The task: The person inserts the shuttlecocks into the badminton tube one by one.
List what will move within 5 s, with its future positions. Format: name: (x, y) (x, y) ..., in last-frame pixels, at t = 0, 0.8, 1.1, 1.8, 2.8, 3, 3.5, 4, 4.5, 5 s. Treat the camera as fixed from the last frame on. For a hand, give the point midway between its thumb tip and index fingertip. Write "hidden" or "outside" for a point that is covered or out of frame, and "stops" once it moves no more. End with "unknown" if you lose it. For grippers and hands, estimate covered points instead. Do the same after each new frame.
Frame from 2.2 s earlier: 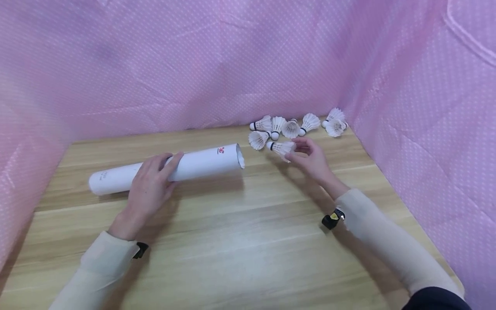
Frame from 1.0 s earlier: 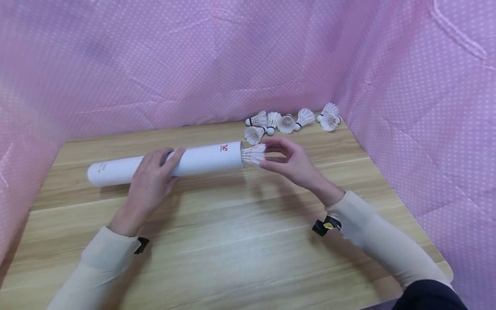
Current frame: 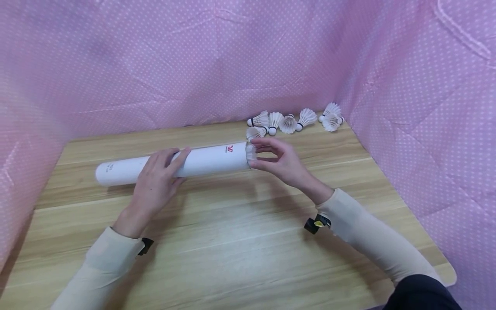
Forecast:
white badminton tube: (172, 165) (172, 164) (173, 164) (171, 164) (152, 168) stops
left hand: (183, 166) (183, 165) (184, 165) (182, 164) (163, 168) stops
right hand: (249, 153) (249, 152) (252, 151) (248, 150) (251, 141) (251, 139) (250, 139) (246, 140) (248, 141) (252, 139)

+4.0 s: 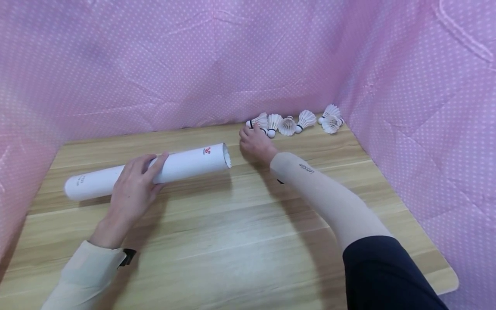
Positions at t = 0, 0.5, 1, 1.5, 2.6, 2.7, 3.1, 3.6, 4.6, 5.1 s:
white badminton tube: (147, 172) (148, 172) (149, 173) (147, 173) (154, 172) (155, 172) (159, 171) (162, 172) stops
white feather shuttlecock: hidden hidden hidden hidden (265, 145) (264, 147) (254, 155) (246, 159) stops
left hand: (160, 172) (161, 171) (161, 172) (160, 172) (164, 171) (165, 171) (169, 171) (173, 172) stops
right hand: (245, 142) (247, 143) (251, 140) (260, 136) (266, 144) (267, 145) (262, 151) (249, 157) (248, 157) (244, 158)

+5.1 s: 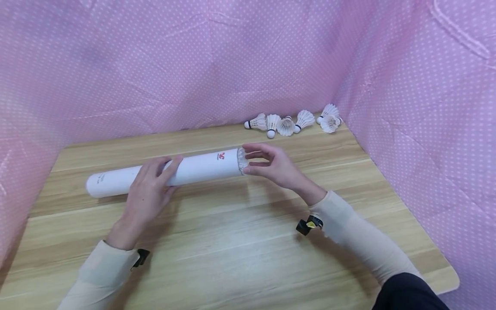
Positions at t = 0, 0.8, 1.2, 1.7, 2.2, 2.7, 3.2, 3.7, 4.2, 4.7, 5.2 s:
right hand: (242, 159) (241, 159) (240, 159) (239, 159) (257, 150) (277, 134) (277, 130) (283, 130) (288, 129) (292, 127) (293, 127)

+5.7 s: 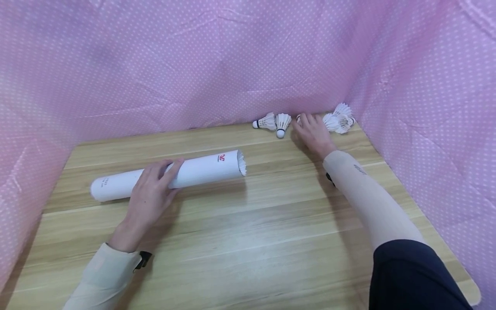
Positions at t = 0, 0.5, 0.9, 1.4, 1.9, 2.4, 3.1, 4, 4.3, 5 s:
white badminton tube: (167, 177) (167, 175) (167, 174) (168, 173) (169, 171) (173, 171) (177, 171) stops
white feather shuttlecock: (301, 121) (301, 127) (304, 130) (301, 139) (283, 153) (268, 163) (260, 166) (256, 164) stops
left hand: (175, 177) (175, 176) (175, 175) (176, 174) (178, 172) (183, 171) (188, 173) unknown
right hand: (301, 126) (299, 130) (303, 131) (305, 141) (294, 154) (279, 163) (263, 163) (259, 162) (255, 163) (254, 165)

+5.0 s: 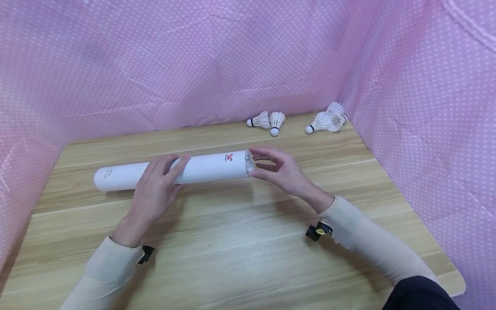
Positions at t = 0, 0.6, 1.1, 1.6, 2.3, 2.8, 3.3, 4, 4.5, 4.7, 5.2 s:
white feather shuttlecock: (319, 122) (319, 122) (319, 122) (319, 122) (319, 122) (319, 122) (312, 124) (300, 134) (289, 138) stops
right hand: (249, 162) (247, 162) (256, 157) (311, 127) (323, 123) (323, 122) (318, 127) (306, 140) (297, 135) (291, 136) (275, 143)

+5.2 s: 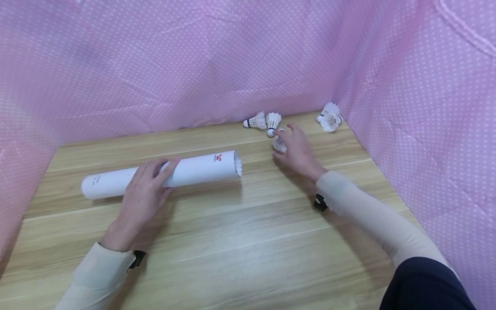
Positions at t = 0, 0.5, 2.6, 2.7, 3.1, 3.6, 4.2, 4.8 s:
white feather shuttlecock: (281, 141) (280, 139) (291, 138) (292, 137) (285, 140) (270, 153) (251, 164) (247, 164)
right hand: (272, 144) (282, 146) (291, 129) (289, 135) (289, 139) (280, 150) (257, 161) (248, 161)

